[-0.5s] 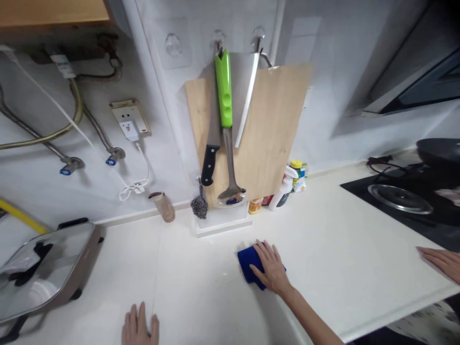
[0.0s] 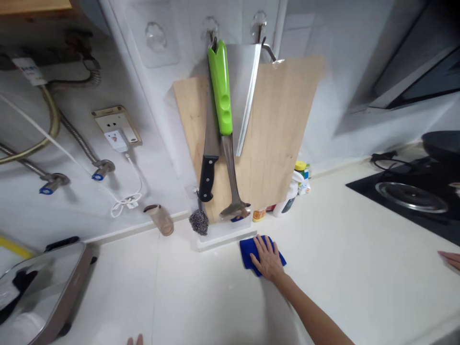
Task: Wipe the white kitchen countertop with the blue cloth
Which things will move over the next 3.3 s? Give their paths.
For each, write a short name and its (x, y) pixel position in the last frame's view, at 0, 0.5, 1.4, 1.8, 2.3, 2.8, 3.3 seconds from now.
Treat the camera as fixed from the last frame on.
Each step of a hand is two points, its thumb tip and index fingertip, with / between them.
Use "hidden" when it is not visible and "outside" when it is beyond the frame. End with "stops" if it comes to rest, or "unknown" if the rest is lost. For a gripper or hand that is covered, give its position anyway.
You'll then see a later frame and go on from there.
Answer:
blue cloth: (261, 254) (238, 279) (225, 315) (227, 311) (223, 310) (221, 294) (177, 281)
right hand: (252, 255)/(253, 239) (231, 281)/(234, 258) (231, 318)/(228, 319) (228, 331)/(225, 332) (217, 344)/(208, 340) (209, 308)/(202, 284) (165, 296)/(161, 274)

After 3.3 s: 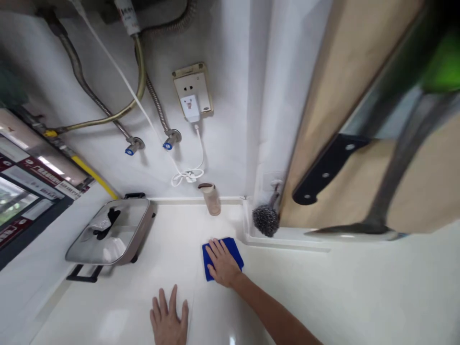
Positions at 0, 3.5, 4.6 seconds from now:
blue cloth: (221, 259) (339, 278) (284, 329)
left hand: (183, 304)/(175, 288) (230, 271)/(217, 258) (266, 306)/(260, 292)
right hand: (209, 267)/(207, 247) (317, 266)/(330, 254) outside/(315, 324)

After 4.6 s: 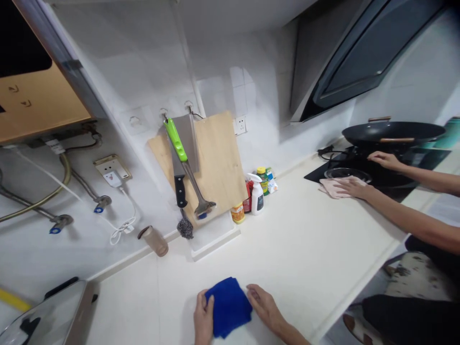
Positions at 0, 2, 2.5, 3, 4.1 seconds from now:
blue cloth: (229, 307) (180, 265) (181, 253) (180, 253) (261, 297)
left hand: (211, 297)/(209, 293) (186, 259)/(184, 250) (188, 248)/(188, 238) (186, 249)/(186, 239) (253, 299)/(255, 279)

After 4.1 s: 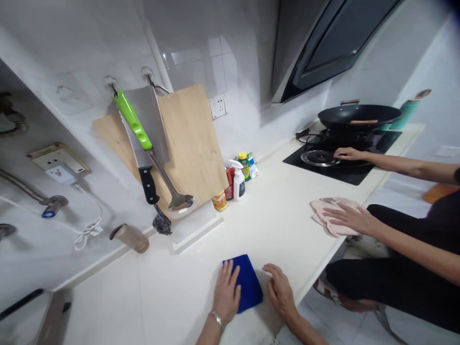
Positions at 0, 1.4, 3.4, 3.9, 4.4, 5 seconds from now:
blue cloth: (241, 283) (241, 286) (243, 217) (239, 222) (214, 253) (166, 273)
left hand: (235, 286)/(236, 266) (172, 308)/(163, 297) unknown
right hand: (268, 279)/(261, 268) (231, 269)/(224, 260) (234, 217)/(236, 207) (229, 224)/(230, 213) (200, 260)/(203, 243) (154, 289)/(153, 270)

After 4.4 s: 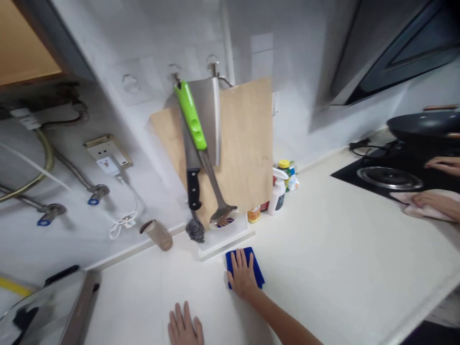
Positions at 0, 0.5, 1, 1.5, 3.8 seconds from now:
blue cloth: (243, 268) (189, 278) (187, 247) (190, 278) (266, 249)
right hand: (226, 273)/(231, 254) (176, 293)/(177, 271) (176, 251)/(181, 238) (180, 290)/(179, 269) (255, 245)/(258, 233)

